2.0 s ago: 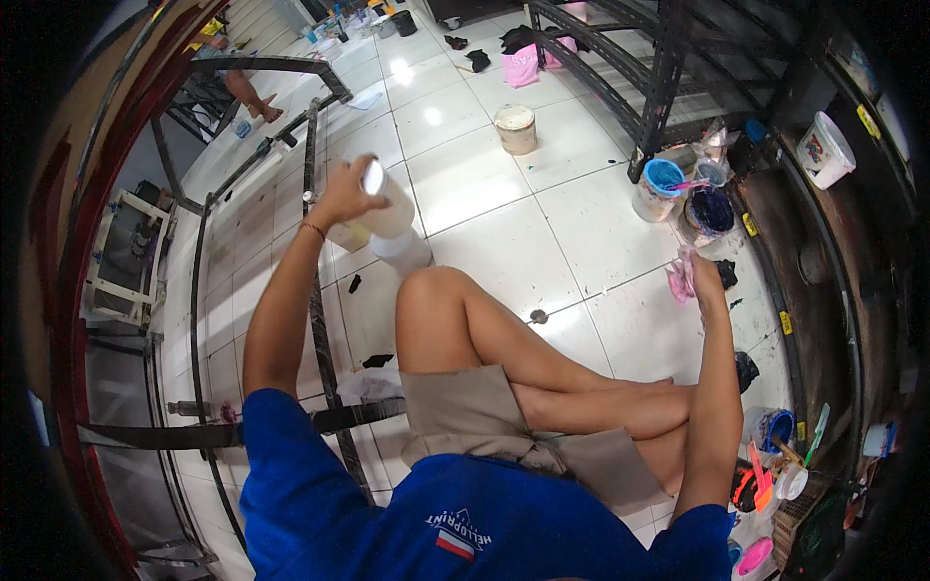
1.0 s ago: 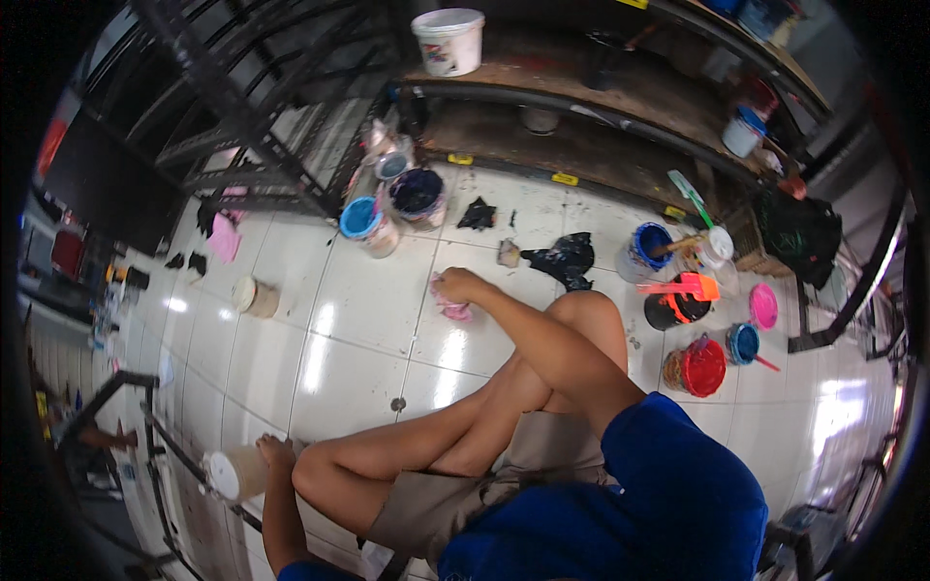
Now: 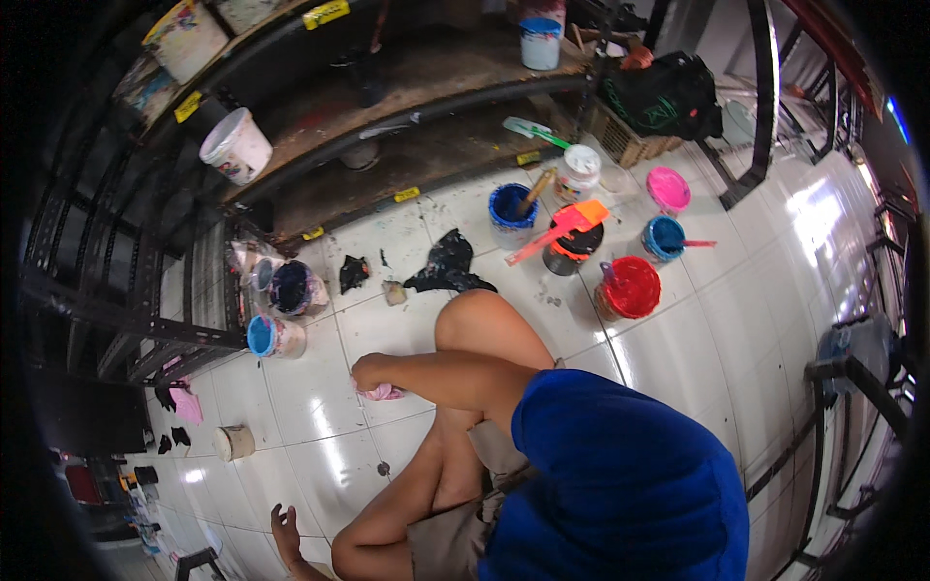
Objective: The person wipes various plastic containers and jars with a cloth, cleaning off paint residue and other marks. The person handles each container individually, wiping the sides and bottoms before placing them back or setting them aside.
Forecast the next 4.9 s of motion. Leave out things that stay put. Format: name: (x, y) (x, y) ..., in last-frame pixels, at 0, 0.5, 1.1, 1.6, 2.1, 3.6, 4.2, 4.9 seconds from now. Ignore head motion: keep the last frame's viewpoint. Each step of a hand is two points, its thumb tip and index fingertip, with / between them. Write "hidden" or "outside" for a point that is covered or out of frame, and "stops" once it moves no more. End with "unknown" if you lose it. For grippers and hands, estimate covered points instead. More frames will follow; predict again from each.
small white jar with blue top: (539, 44) (539, 44) (539, 44) (539, 44) (547, 41) (413, 56) stops
red-stained plastic tub: (541, 9) (541, 9) (541, 9) (541, 9) (541, 9) (504, 25) (448, 29) (448, 29)
white jar with black label: hidden hidden hidden hidden hidden hidden (540, 31) (405, 161)
left hand: (293, 512)/(280, 508) (325, 479)/(318, 478) (340, 479)/(331, 477) (339, 479)/(331, 477) (329, 475)/(323, 473) (310, 494)/(305, 495) (310, 492)/(305, 491) (338, 324)/(313, 288)
right hand: (363, 391)/(367, 384) (371, 388)/(369, 386) (365, 382)/(369, 374) (357, 387)/(366, 373) (545, 56)/(600, 42) (488, 46)/(537, 24) (526, 32)/(570, 15) (389, 130)/(395, 128)

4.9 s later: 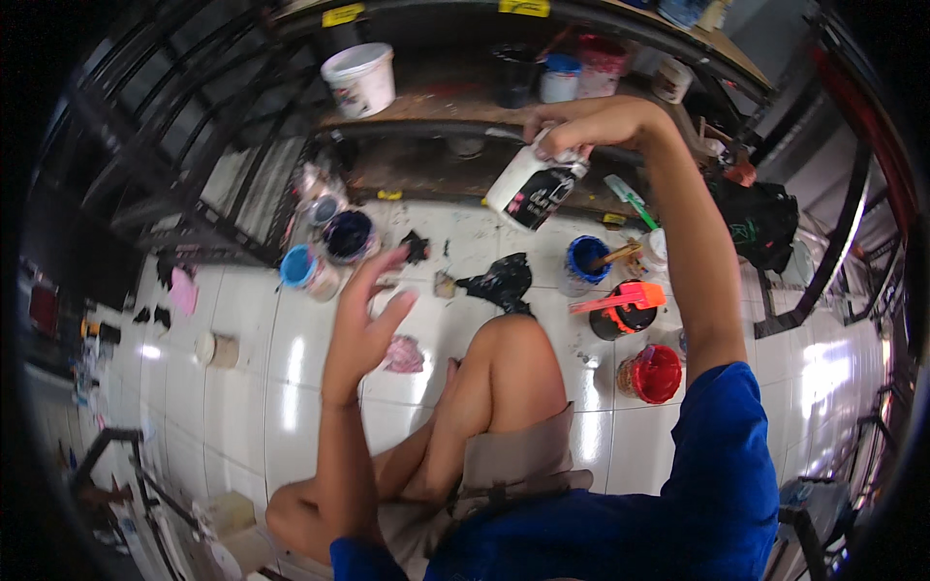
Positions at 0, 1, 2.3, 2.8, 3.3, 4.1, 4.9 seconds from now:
white jar with black label: (535, 183) (204, 297) (279, 388) (282, 384) (292, 351) (328, 339) (331, 322)
black cloth with blue print: (500, 280) hidden (497, 286) (434, 285) (323, 326) (330, 303) (363, 320)
left hand: (408, 305)/(395, 259) (205, 316)/(227, 308) (280, 412)/(290, 395) (285, 406)/(295, 391) (303, 371)/(302, 353) (353, 359)/(330, 348) (332, 365)/(316, 346)
right hand: (541, 151)/(533, 147) (400, 313)/(405, 290) (482, 264)/(499, 251) (445, 261)/(447, 266) (343, 318)/(340, 294) (347, 305)/(339, 286) (351, 299)/(349, 302)

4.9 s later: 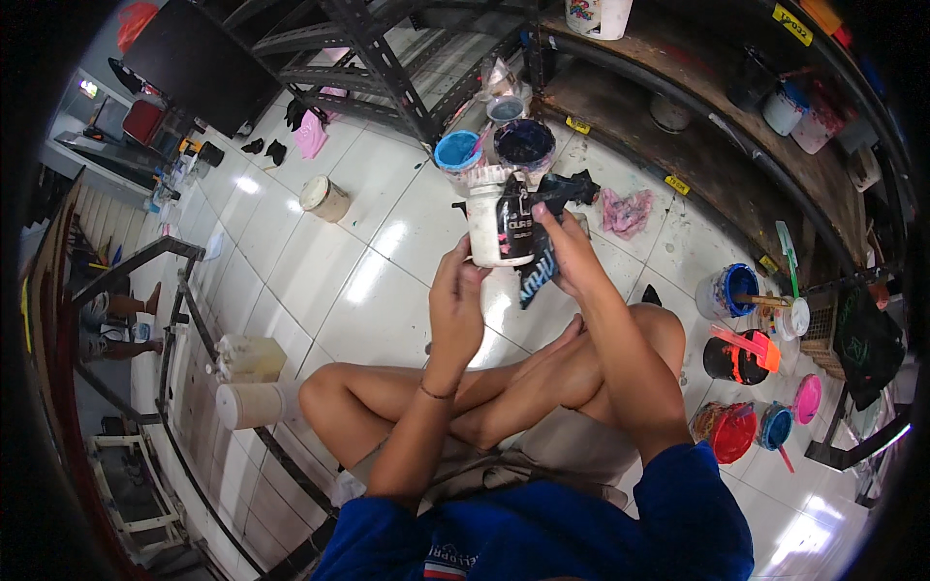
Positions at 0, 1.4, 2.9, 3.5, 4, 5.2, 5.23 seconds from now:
white jar with black label: (498, 218) (467, 230) (430, 224) (473, 239) (474, 242) (475, 223) (480, 230)
black cloth with blue print: (543, 232) (518, 204) (513, 234) (512, 218) (506, 210) (513, 217) (521, 219)
left hand: (483, 262)/(468, 234) (478, 262)/(470, 228) (405, 251)/(435, 219) (474, 263)/(494, 234) (495, 268)/(478, 241) (501, 254)/(485, 231) (503, 254)/(485, 232)
right hand: (533, 204)/(522, 207) (509, 222)/(513, 218) (517, 233)/(521, 216) (513, 234)/(522, 212) (501, 222)/(509, 210) (510, 229)/(521, 214) (513, 220)/(524, 207)

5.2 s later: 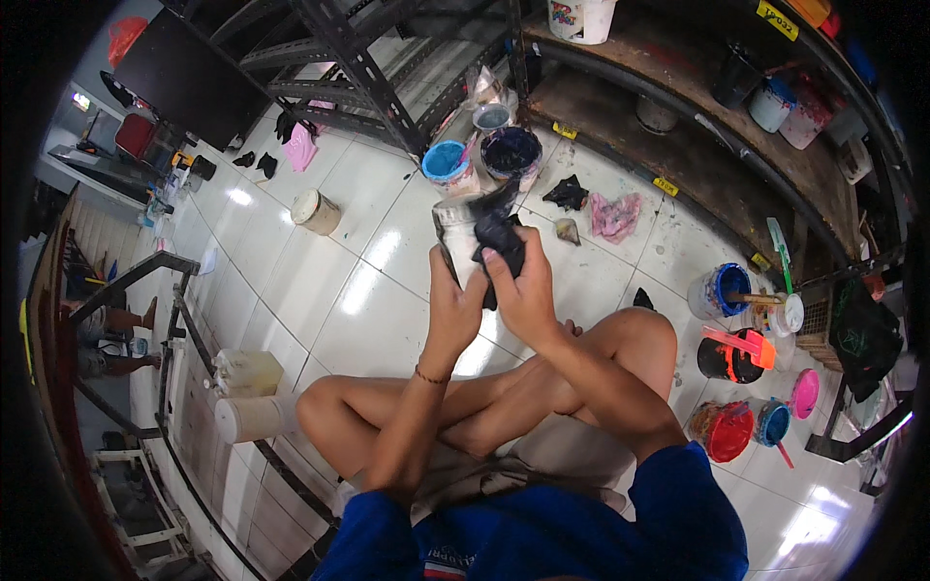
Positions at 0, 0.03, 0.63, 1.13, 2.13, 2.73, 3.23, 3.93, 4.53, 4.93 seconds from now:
white jar with black label: (461, 240) (466, 246) (463, 249) (498, 244) (415, 246) (477, 297) (476, 286) (454, 280) (455, 266) (436, 260)
black cloth with blue print: (497, 232) (505, 234) (496, 232) (534, 203) (489, 262) (481, 250) (520, 210) (514, 278) stops
left hand: (487, 269)/(471, 247) (489, 270)/(471, 248) (490, 276)/(457, 248) (475, 271)/(469, 248) (396, 266)/(422, 244) (472, 309)/(462, 262) (454, 304)/(472, 271) (439, 305)/(446, 266) (428, 295)/(442, 258) (429, 297)/(420, 251)
right hand: (494, 245)/(505, 229) (498, 236)/(508, 222) (480, 240)/(488, 220) (528, 208)/(522, 206) (501, 248)/(491, 238) (494, 254)/(490, 236) (522, 210)/(511, 203) (491, 264)/(494, 234) (481, 313)/(477, 310) (500, 295)/(518, 229)

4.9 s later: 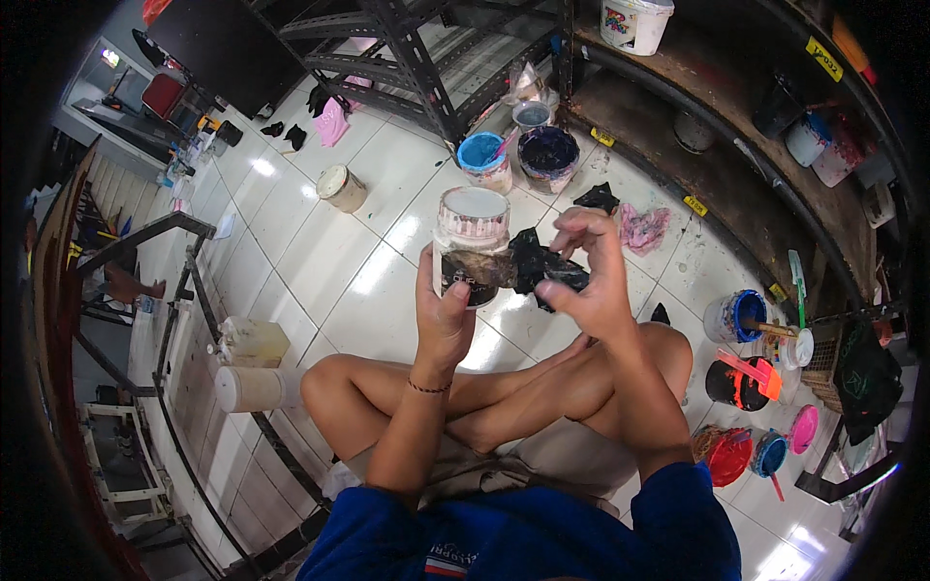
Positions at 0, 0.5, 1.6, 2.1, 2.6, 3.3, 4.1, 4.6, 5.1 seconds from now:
white jar with black label: (472, 244) (500, 259) (536, 280) (559, 231) stops
left hand: (463, 281)/(455, 234) (482, 287)/(493, 244) (478, 273)/(541, 277) (495, 261)/(522, 263) (467, 289)/(465, 293) (493, 302)/(489, 303) stops
right hand: (534, 288)/(561, 224) (531, 276)/(547, 266) (569, 269)/(563, 196) (549, 257)/(586, 183) (551, 247)/(596, 181) (553, 245)/(591, 186) stops

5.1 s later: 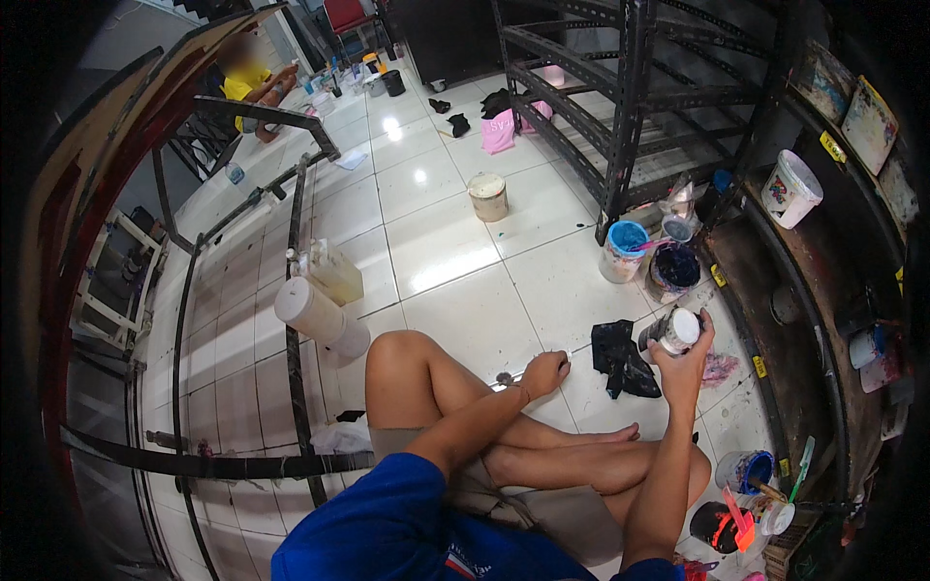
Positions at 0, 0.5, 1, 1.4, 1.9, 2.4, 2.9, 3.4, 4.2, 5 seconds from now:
white jar with black label: (671, 333) (671, 333) (688, 347) (670, 306) (462, 271) (376, 298) (388, 307) (360, 321) hidden hidden
left hand: (567, 365)/(563, 366) (591, 344)/(597, 353) (636, 330)/(678, 365) (627, 303)/(674, 329) (481, 296)/(470, 271) (394, 315)/(375, 300) (404, 323)/(388, 312) (378, 322)/(369, 318) (465, 272)/(459, 276) (575, 281)/(574, 279)
right hand: (656, 344)/(702, 313) (670, 343)/(700, 308) (701, 363)/(703, 307) (728, 334)/(708, 303) (704, 333)/(695, 310) (658, 334)/(656, 318) (642, 348)/(642, 340) (608, 340)/(612, 333) (853, 385)/(857, 381) unknown

